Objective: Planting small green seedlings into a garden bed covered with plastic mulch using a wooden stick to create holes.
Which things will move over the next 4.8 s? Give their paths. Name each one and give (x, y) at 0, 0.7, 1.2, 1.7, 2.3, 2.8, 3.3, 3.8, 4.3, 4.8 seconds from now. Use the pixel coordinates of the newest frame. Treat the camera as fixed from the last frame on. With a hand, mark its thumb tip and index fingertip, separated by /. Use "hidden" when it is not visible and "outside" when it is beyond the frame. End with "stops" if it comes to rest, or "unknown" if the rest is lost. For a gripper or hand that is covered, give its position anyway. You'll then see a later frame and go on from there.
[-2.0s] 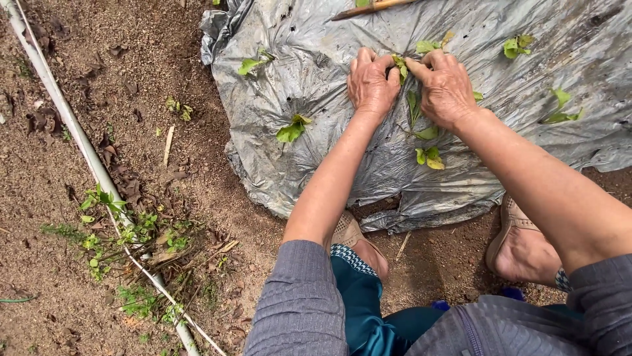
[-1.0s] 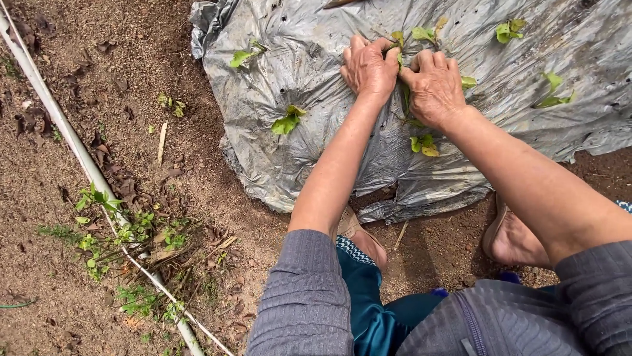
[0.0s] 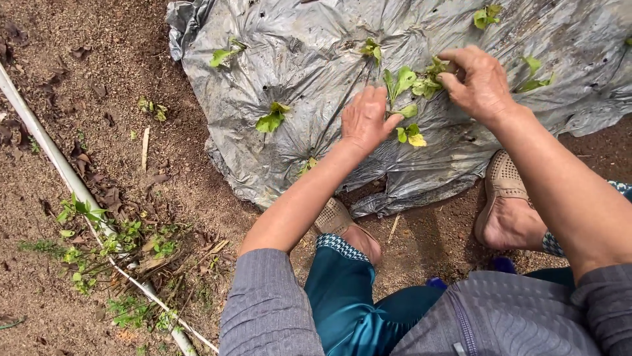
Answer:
bunch of green seedlings: (427, 81) (411, 95) (367, 97) (375, 99) (379, 98) (378, 94) (407, 80) (510, 64) stops
left hand: (401, 116)/(381, 100) (384, 109)/(380, 108) (371, 123)/(369, 114) (374, 101)/(367, 105) (379, 105)/(366, 101) (377, 103)/(376, 107) (393, 100)/(395, 102) (487, 54)/(478, 30) (495, 12)/(492, 0) (491, 16)/(483, 8)
right hand: (444, 79)/(440, 59) (439, 91)/(431, 79) (380, 115)/(379, 100) (423, 108)/(418, 95) (495, 67)/(482, 34) (497, 51)/(487, 24) (493, 41)/(475, 27) (539, 22)/outside outside/(511, 2) (536, 10)/outside

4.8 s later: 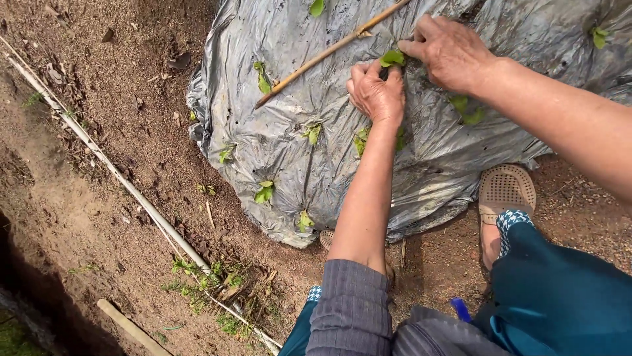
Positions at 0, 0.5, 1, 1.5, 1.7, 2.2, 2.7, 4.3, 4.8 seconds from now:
wooden stick: (334, 49) (334, 49) (334, 49) (334, 49) (334, 49) (334, 49) (334, 49) (334, 45) (337, 88)
left hand: (398, 68)/(388, 63) (394, 69)/(385, 67) (369, 74)/(359, 54) outside outside outside outside (318, 60)/(316, 48) (360, 88)/(369, 84)
right hand: (431, 56)/(401, 41) (438, 57)/(396, 54) (444, 44)/(407, 31) (496, 51)/(463, 38) (501, 50)/(474, 37) (507, 50)/(480, 39) (527, 34)/(504, 21) unknown

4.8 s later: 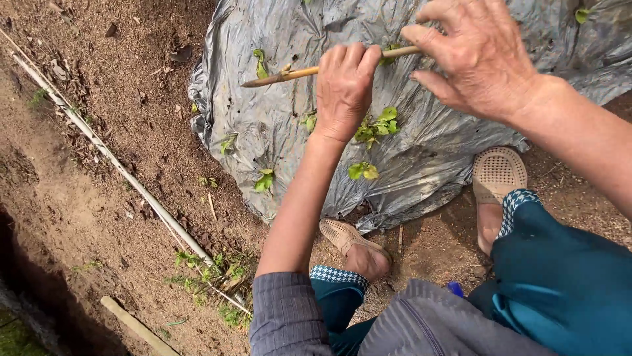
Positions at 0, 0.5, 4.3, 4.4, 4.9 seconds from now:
wooden stick: (341, 66) (553, 106) (593, 126) stops
left hand: (364, 60)/(373, 55) (426, 226)/(468, 212) (307, 134)/(295, 124) (309, 125)/(304, 114) (311, 117)/(304, 103)
right hand: (421, 73)/(409, 30) (609, 160)/(601, 146) (449, 125)/(436, 117) (385, 142)/(378, 124) (327, 131)/(306, 120)

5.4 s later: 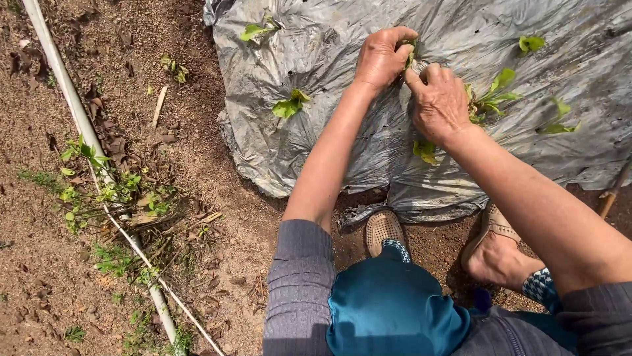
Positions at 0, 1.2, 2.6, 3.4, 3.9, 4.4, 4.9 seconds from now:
left hand: (409, 48)/(416, 37) (403, 50)/(389, 38) (295, 118)/(286, 110) (277, 95)/(272, 95) (285, 104)/(273, 100) (295, 159)/(287, 163) (306, 152)/(293, 158)
right hand: (426, 96)/(411, 73) (423, 91)/(419, 49) (351, 121)/(326, 105) (322, 107)/(302, 93) (321, 110)/(296, 99) (341, 149)/(316, 146) (339, 153)/(312, 147)

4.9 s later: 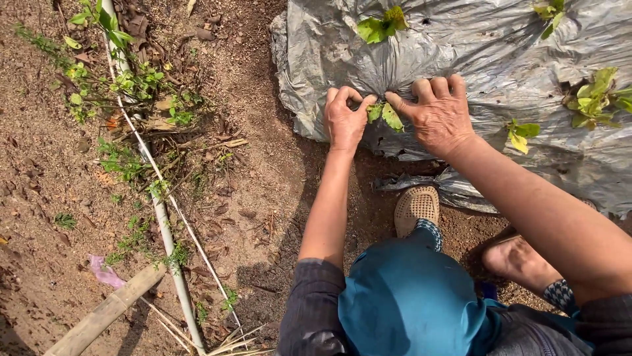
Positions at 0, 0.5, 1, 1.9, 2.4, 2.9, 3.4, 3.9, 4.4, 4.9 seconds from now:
left hand: (374, 100)/(357, 103) (372, 112)/(356, 99) (345, 33)/(343, 10) outside outside outside outside outside outside outside
right hand: (422, 113)/(392, 97) (419, 112)/(396, 105) (426, 109)/(401, 100) (430, 111)/(402, 95) (429, 109)/(404, 93) (429, 114)/(404, 93) (437, 117)/(416, 102) outside outside outside

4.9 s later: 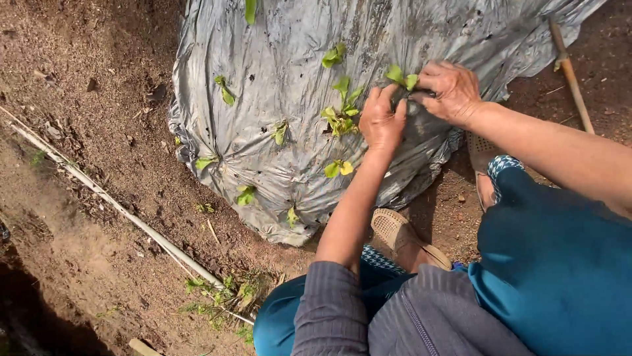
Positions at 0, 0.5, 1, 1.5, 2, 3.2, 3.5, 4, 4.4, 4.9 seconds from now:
left hand: (402, 101)/(396, 84) (408, 97)/(404, 97) (345, 76)/(319, 56) (334, 52)/(333, 52) (343, 63)/(336, 57) (279, 21)/(258, 3) (279, 16)/outside (279, 11)/outside (281, 17)/(263, 4) outside
right hand: (415, 93)/(410, 84) (419, 90)/(422, 89) (417, 89)/(417, 92) (416, 101)/(411, 91) (414, 100)/(407, 91) (426, 104)/(408, 84) stops

